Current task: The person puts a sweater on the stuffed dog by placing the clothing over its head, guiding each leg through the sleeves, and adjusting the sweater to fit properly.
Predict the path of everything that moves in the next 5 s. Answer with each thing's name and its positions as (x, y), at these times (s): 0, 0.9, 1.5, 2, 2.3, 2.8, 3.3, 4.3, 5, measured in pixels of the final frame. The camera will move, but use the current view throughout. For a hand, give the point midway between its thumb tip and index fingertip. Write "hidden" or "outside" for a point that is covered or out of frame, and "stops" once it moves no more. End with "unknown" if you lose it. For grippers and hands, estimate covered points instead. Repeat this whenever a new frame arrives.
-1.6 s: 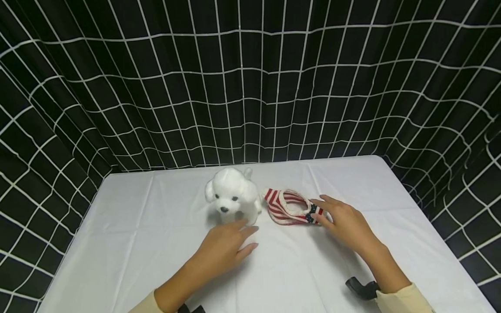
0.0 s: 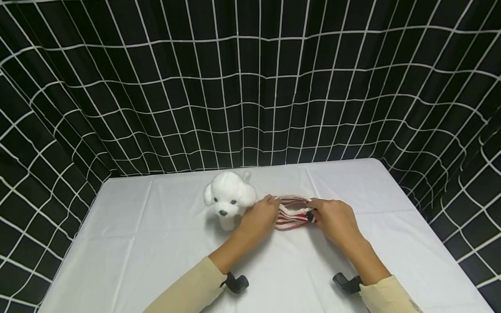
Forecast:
red and white striped sweater: (294, 214) (284, 200) (243, 187) (227, 186) (228, 186) (228, 186) (227, 187) (230, 188) (233, 196)
left hand: (287, 201) (277, 187) (238, 176) (223, 173) (224, 172) (214, 163) (213, 180) (223, 180) (221, 186)
right hand: (316, 205) (312, 188) (274, 177) (258, 175) (258, 171) (251, 197) (283, 176) (265, 185) (267, 200)

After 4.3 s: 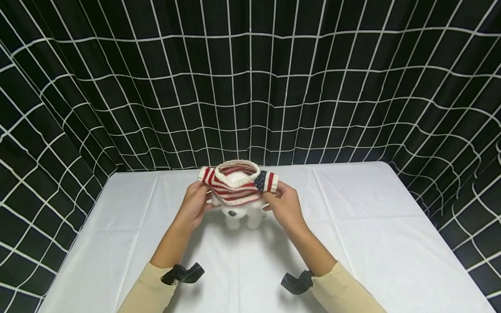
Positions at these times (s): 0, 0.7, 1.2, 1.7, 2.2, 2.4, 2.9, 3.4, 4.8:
white plush dog: (243, 213) (243, 213) (243, 213) (243, 213) (243, 213) (243, 213) (242, 188) stops
red and white striped sweater: (237, 187) (240, 195) (240, 193) (242, 198) (240, 198) (241, 199) (245, 208) (242, 208) (242, 212)
left hand: (230, 179) (227, 185) (232, 190) (234, 198) (242, 202) (244, 203) (245, 207) (238, 199) (245, 183)
right hand: (272, 185) (274, 201) (269, 198) (271, 198) (268, 200) (266, 207) (268, 215) (272, 201) (258, 182)

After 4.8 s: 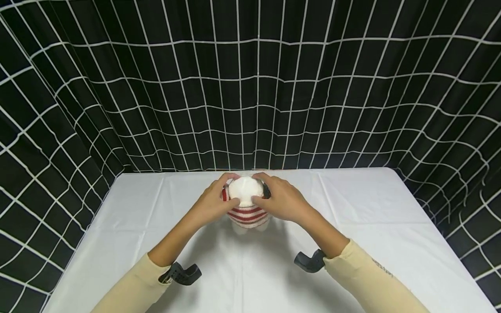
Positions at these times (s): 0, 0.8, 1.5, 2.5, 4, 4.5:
white plush dog: (246, 192) (250, 200) (254, 201) (254, 201) (250, 202) (250, 202)
red and white striped sweater: (247, 214) (250, 222) (255, 223) (255, 221) (250, 226) (249, 226)
left hand: (251, 185) (248, 194) (251, 195) (248, 197) (248, 215) (247, 205)
right hand: (263, 184) (274, 194) (281, 195) (284, 198) (286, 184) (280, 198)

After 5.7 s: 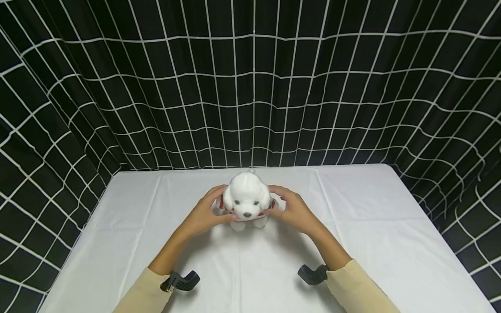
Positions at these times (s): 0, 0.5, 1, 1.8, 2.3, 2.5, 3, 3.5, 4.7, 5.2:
white plush dog: (247, 201) (253, 207) (265, 235) (269, 233) (270, 234) (270, 234) (267, 238) (262, 242) (267, 237) (267, 237)
red and white striped sweater: (224, 204) (253, 225) (264, 222) (270, 213) (271, 213) (266, 210) (265, 211) (259, 212) (257, 216) (254, 219)
left hand: (248, 197) (254, 196) (261, 204) (256, 201) (261, 216) (261, 214) (261, 208) (263, 213) (250, 201) (254, 204)
right hand: (273, 196) (275, 198) (287, 205) (292, 209) (295, 202) (283, 202) (270, 208) (267, 205) (271, 210) (268, 206)

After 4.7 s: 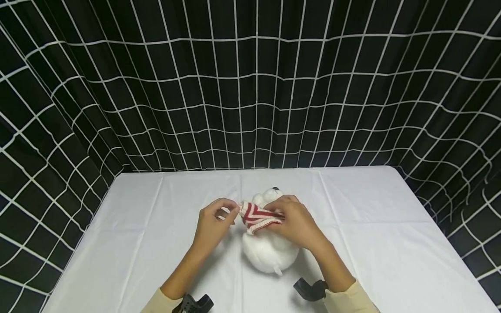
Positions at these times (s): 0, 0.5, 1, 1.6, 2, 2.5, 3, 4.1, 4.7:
red and white striped sweater: (260, 218) (257, 221) (254, 221) (258, 230) (255, 231) (260, 230) (263, 228) (267, 221) (264, 221)
left hand: (252, 203) (257, 206) (263, 214) (265, 215) (259, 219) (264, 220) (262, 215) (268, 218) (273, 218)
right hand: (274, 212) (271, 208) (264, 212) (271, 210) (271, 212) (271, 211) (270, 212) (291, 209) (287, 225)

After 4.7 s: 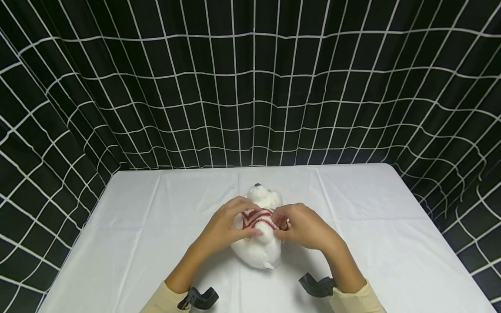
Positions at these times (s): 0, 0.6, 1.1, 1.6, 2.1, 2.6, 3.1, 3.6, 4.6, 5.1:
red and white striped sweater: (261, 218) (259, 222) (267, 220) (270, 219) (268, 220) (268, 222) (269, 223) (267, 218) (271, 212) (274, 212)
left hand: (271, 216) (272, 210) (277, 209) (272, 213) (268, 217) (264, 221) (259, 223) (261, 218) (277, 207) (279, 201)
right hand: (284, 223) (278, 229) (278, 212) (281, 205) (283, 207) (288, 212) (294, 211) (293, 212) (288, 207) (280, 207)

